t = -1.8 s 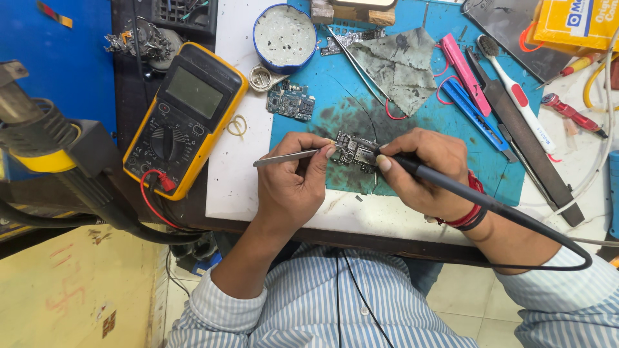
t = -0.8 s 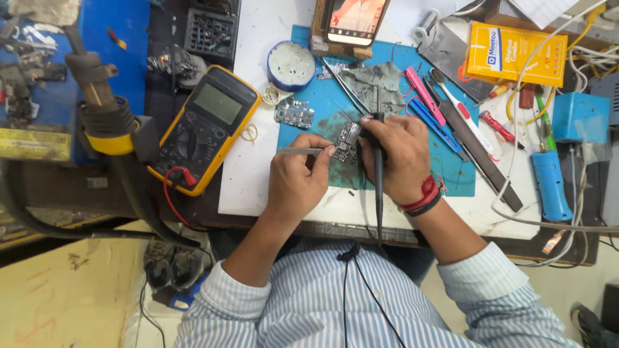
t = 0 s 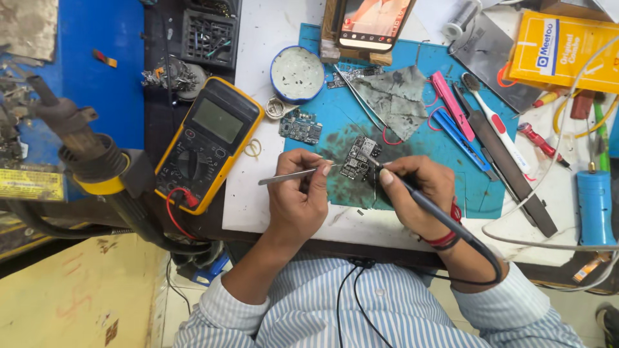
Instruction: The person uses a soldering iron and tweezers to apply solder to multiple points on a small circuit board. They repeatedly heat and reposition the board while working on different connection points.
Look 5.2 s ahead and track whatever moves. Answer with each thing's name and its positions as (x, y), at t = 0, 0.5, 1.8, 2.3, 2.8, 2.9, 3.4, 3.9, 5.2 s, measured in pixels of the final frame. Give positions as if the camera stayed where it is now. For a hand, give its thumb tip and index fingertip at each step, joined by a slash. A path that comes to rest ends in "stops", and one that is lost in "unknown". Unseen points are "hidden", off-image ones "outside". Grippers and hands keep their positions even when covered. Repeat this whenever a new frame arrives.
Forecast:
black soldering iron: (426, 202) (415, 213) (414, 215) (427, 203) (421, 214) (420, 214) (423, 217) (421, 216) (455, 210)
steel tweezers: (295, 175) (304, 176) stops
left hand: (328, 166)/(317, 160) (335, 169)/(326, 165) stops
right hand: (386, 172)/(390, 164) (372, 187)/(380, 182) (370, 188)/(378, 183) (380, 178)/(390, 166) (375, 187)/(383, 185) (376, 187)/(383, 185) (378, 188)/(386, 186) (376, 188)/(383, 186) (404, 179)/(407, 180)

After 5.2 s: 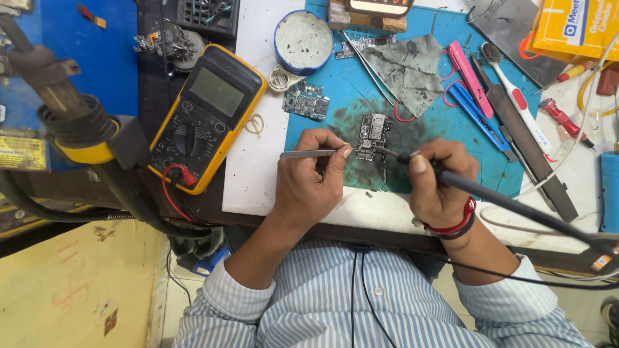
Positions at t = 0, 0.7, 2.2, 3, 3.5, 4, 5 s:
black soldering iron: (474, 189) (447, 195) stops
right hand: (418, 157)/(420, 158) (395, 159)/(401, 163) stops

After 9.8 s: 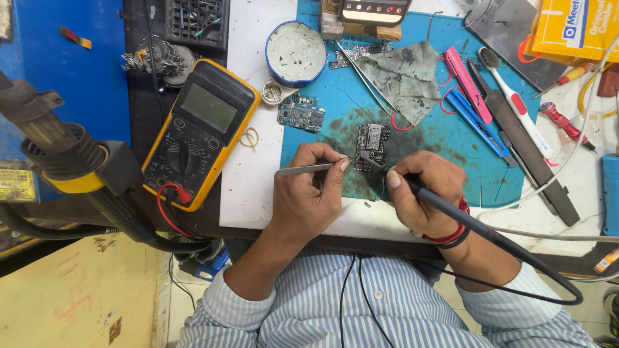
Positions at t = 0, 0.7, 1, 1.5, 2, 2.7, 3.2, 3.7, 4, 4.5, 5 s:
black soldering iron: (441, 204) (442, 204) (440, 207) (440, 207) (444, 206) (446, 205) (445, 207) (445, 207) (469, 205) (486, 195) (467, 246)
steel tweezers: (309, 168) (310, 168) (306, 170) (308, 168) (311, 167) (311, 166) (310, 166) (310, 166) (311, 167) (309, 164) (297, 166)
left hand: (344, 161)/(334, 158) (343, 161)/(333, 158) (340, 162)/(330, 158) (340, 158)/(330, 155) (345, 159)/(335, 155) (345, 158)/(335, 154) (344, 158)/(334, 154) (344, 158)/(334, 154) (344, 159)/(334, 155) (343, 156)/(333, 153) (333, 156)/(321, 151)
right hand: (393, 170)/(402, 174) (392, 172)/(400, 174) (389, 173)/(397, 175) (388, 174)/(398, 175) (391, 173)/(401, 176) (394, 173)/(403, 176) (392, 174)/(401, 176) (392, 175)/(402, 177) (412, 165)/(417, 167) (435, 153)/(441, 153) (419, 210)/(419, 200)

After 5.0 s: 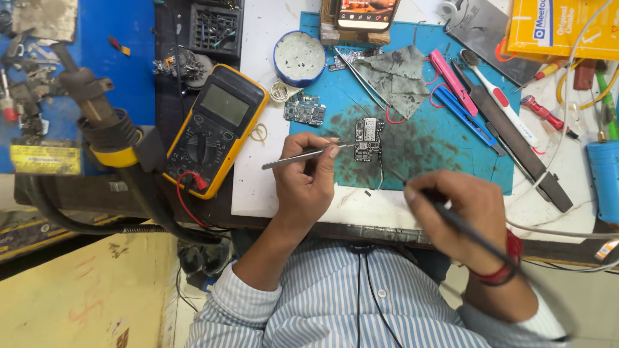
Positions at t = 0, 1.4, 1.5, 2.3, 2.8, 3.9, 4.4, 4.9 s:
black soldering iron: (459, 223) (400, 196) (411, 191) (439, 189) stops
small black circuit board: (368, 140) (363, 161) stops
left hand: (334, 147)/(323, 143) (339, 149)/(332, 146) (340, 148)/(332, 146) (342, 151)/(335, 148) stops
right hand: (414, 194)/(414, 184) (370, 185)/(383, 152) (376, 181)/(397, 144) (392, 168)/(398, 162) stops

